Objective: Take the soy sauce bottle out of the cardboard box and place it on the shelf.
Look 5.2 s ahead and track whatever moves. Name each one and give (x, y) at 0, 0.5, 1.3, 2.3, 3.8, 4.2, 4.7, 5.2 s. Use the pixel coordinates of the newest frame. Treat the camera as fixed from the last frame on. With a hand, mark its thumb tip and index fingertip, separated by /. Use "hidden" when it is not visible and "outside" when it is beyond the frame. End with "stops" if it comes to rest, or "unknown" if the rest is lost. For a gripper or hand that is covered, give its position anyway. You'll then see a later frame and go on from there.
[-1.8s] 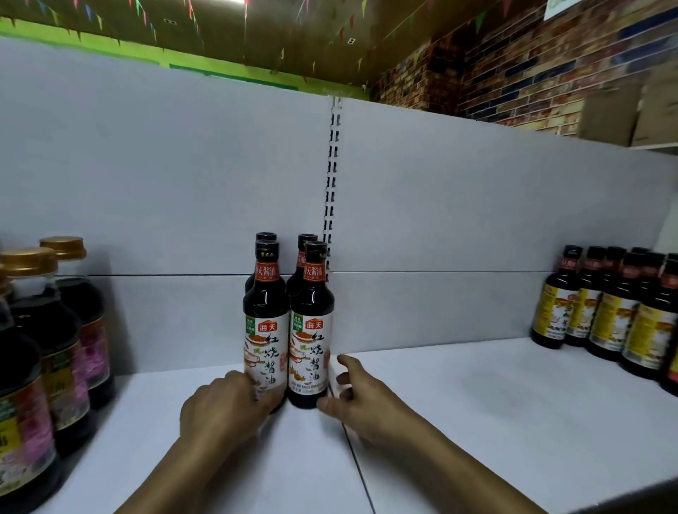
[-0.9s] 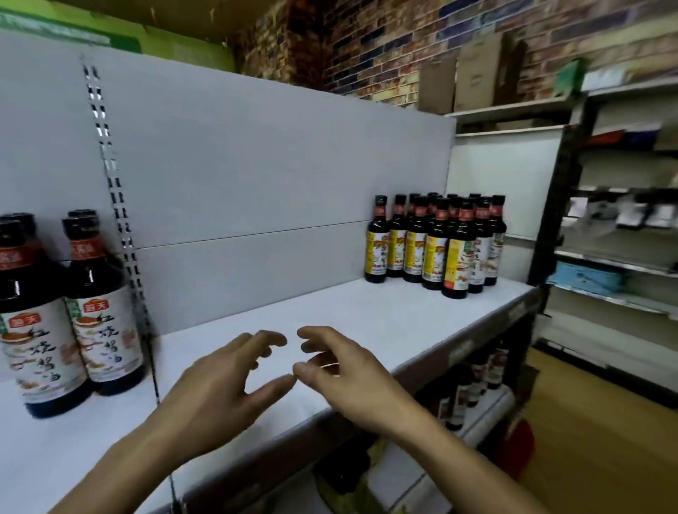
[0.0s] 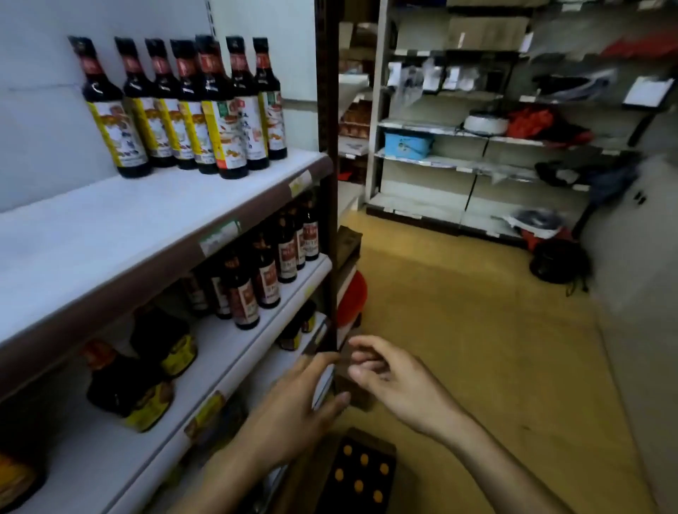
dark soy sauce bottle with white label: hidden hidden hidden (351, 512) (361, 476) (363, 478) (363, 469) (363, 459)
left hand: (353, 389)/(351, 352) (317, 480)/(320, 449) (340, 513)/(340, 491) (342, 512)/(352, 483) (361, 502)/(362, 481) (367, 508)/(371, 489) (367, 509)/(366, 478) (368, 498)/(360, 469)
right hand: (351, 363)/(347, 336) (341, 451)/(341, 434) (347, 507)/(350, 494) outside/(351, 502) (352, 485)/(368, 456) (357, 473)/(361, 460) (362, 472)/(360, 455) (351, 480)/(360, 458)

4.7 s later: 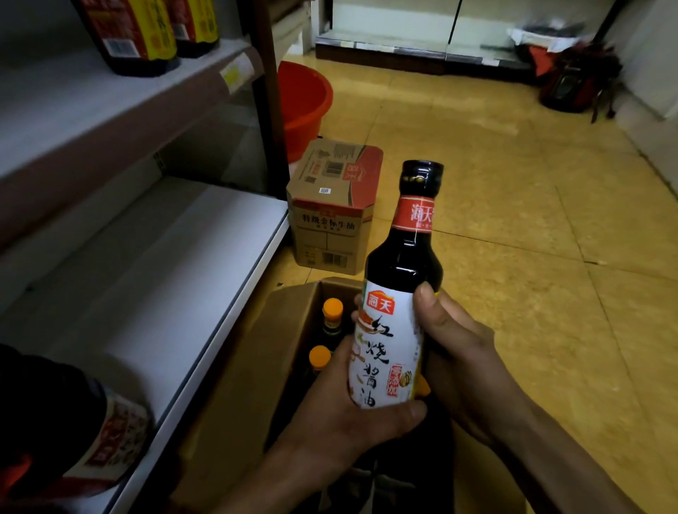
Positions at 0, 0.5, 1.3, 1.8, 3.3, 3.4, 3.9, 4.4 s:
dark soy sauce bottle with white label: (394, 307) (384, 290) (359, 283) (377, 409) hidden hidden hidden hidden
left hand: (418, 417)/(399, 338) (416, 387)/(377, 323) (386, 389)/(379, 332) outside/(382, 493) unknown
right hand: (412, 295)/(378, 275) (360, 344)/(374, 290) (349, 334)/(357, 291) (353, 503)/(368, 411) unknown

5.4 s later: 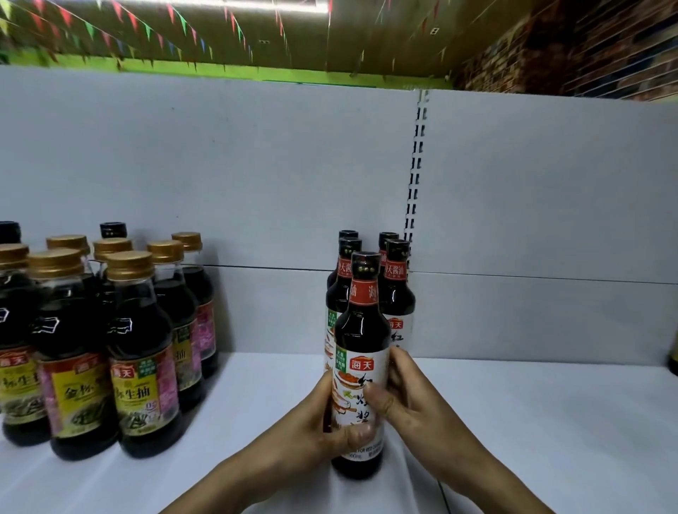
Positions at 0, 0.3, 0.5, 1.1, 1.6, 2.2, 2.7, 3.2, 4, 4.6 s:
dark soy sauce bottle with white label: (360, 369) (358, 364) (353, 360) (348, 353) (347, 351) (348, 351) (349, 347) (349, 347) hidden hidden
left hand: (378, 423)/(372, 362) (375, 418)/(370, 367) (370, 412)/(362, 365) (358, 407)/(340, 355) (360, 402)/(343, 351) (359, 406)/(345, 349) (349, 394)/(333, 364) outside/(611, 461) unknown
right hand: (362, 391)/(360, 347) (358, 387)/(359, 339) (355, 391)/(362, 339) (346, 397)/(354, 357) (344, 394)/(352, 351) (344, 394)/(355, 349) (381, 395)/(393, 350) (589, 503)/(582, 440) unknown

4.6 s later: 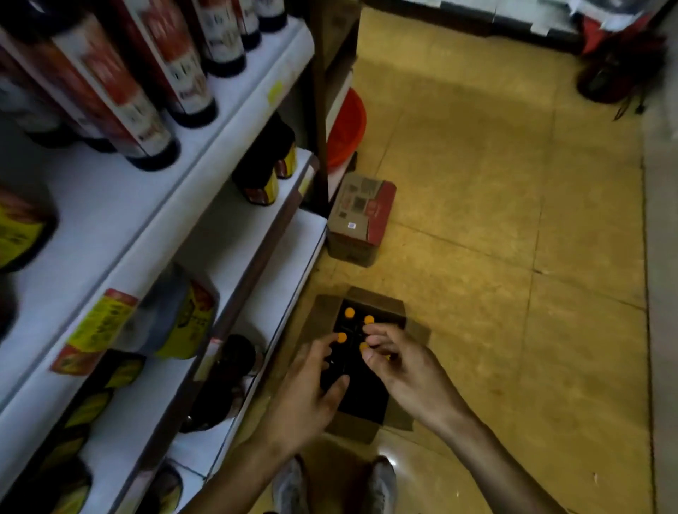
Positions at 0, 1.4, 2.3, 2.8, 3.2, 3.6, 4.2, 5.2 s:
dark soy sauce bottle with white label: hidden (334, 361) (354, 352) (363, 345) (360, 328) (367, 329) (353, 317) (353, 409)
left hand: (346, 375)/(341, 331) (332, 364)/(342, 338) (355, 372)/(361, 343) (365, 368)/(368, 343) (367, 356)/(360, 331) (368, 364)/(369, 339) (360, 348)/(355, 327) (365, 485)/(358, 438)
right hand: (367, 350)/(362, 329) (330, 364)/(329, 351) (357, 348)/(357, 340) (372, 329)/(361, 319) (351, 336)/(367, 312) (368, 335)/(362, 315) (355, 337)/(351, 318) (361, 442)/(358, 404)

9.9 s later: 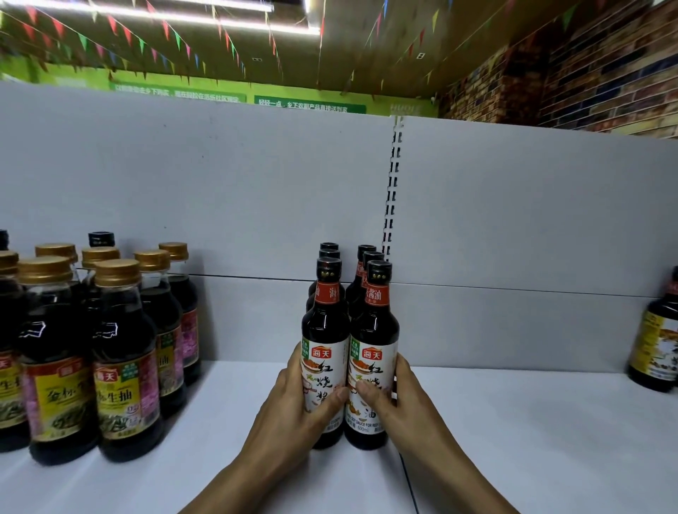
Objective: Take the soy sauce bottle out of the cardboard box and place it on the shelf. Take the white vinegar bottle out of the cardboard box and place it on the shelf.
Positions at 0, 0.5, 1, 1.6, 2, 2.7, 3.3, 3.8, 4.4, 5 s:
left hand: (346, 385)/(323, 337) (344, 385)/(323, 341) (348, 383)/(294, 320) (451, 409)/(427, 358) outside unknown
right hand: (356, 381)/(371, 343) (357, 383)/(374, 346) (366, 379)/(383, 341) (461, 416)/(470, 367) outside unknown

